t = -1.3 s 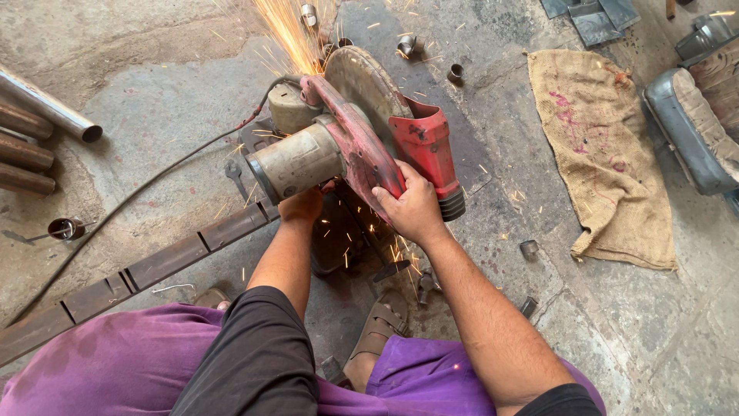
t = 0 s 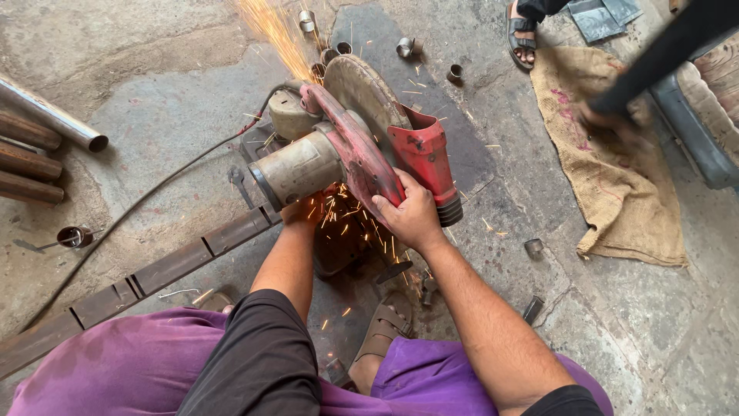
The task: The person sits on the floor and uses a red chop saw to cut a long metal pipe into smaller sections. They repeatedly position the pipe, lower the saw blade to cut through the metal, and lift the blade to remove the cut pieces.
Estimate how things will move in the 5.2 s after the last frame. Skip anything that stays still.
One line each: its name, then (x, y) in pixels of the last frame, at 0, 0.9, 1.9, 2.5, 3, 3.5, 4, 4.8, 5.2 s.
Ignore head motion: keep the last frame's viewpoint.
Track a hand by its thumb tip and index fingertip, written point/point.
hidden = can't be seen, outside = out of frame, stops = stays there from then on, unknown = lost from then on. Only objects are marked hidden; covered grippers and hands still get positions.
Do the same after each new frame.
red chop saw: (352, 150) (352, 153) (352, 157) (353, 159) (347, 153) (335, 96) (330, 98) (333, 106) (345, 116)
red-handled pliers: hidden hidden hidden hidden hidden (364, 196) (377, 200) (366, 227) (307, 272)
short metal pipe piece: hidden hidden hidden hidden hidden (386, 184) (401, 198) (427, 249) (427, 249)
left hand: (323, 190)/(314, 177) (319, 175)/(314, 161) (320, 165)/(313, 155) (322, 169)/(314, 162) (325, 197)/(315, 195) (353, 206)/(345, 196) (374, 213)/(372, 206) (354, 242)/(350, 239) (293, 290)/(298, 284)
right hand: (375, 198)/(385, 171) (377, 203)/(386, 176) (376, 208)/(386, 182) (376, 213)/(387, 187) (370, 198)/(386, 167) (344, 83)/(352, 80) (337, 81)/(346, 78) (341, 87)/(345, 83) (362, 85)/(376, 58)

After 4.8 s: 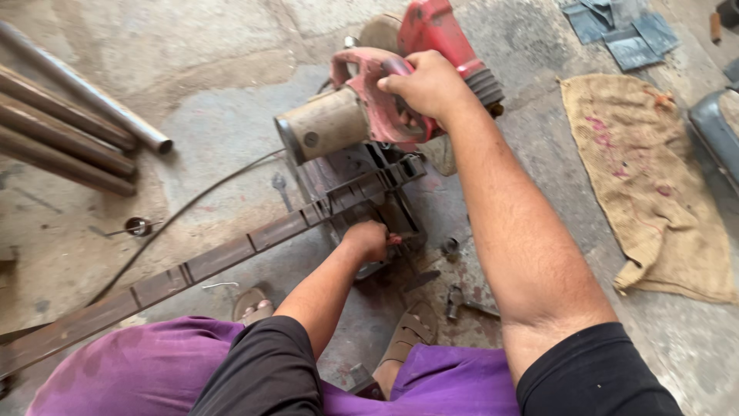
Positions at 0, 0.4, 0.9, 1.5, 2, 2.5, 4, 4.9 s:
red chop saw: (375, 104) (385, 112) (380, 120) (395, 92) (416, 103) (416, 111) (387, 95) (393, 101)
red-handled pliers: (398, 238) (340, 279) (314, 280) stops
long rusty steel pipe: (63, 163) (63, 163) (63, 163) (63, 163) outside outside (147, 263) (232, 262)
left hand: (387, 247)/(383, 245) (326, 290)/(332, 286) (287, 261)/(287, 244) (40, 161)/(8, 154) outside outside (90, 264)/(100, 244) (225, 258)/(231, 244)
right hand: (383, 86)/(387, 85) (401, 84)/(414, 63) (393, 83)/(408, 76) (410, 68)/(427, 40) (441, 77)/(454, 66) (450, 95)/(463, 77) (399, 48)/(414, 42) (401, 73)/(418, 52)

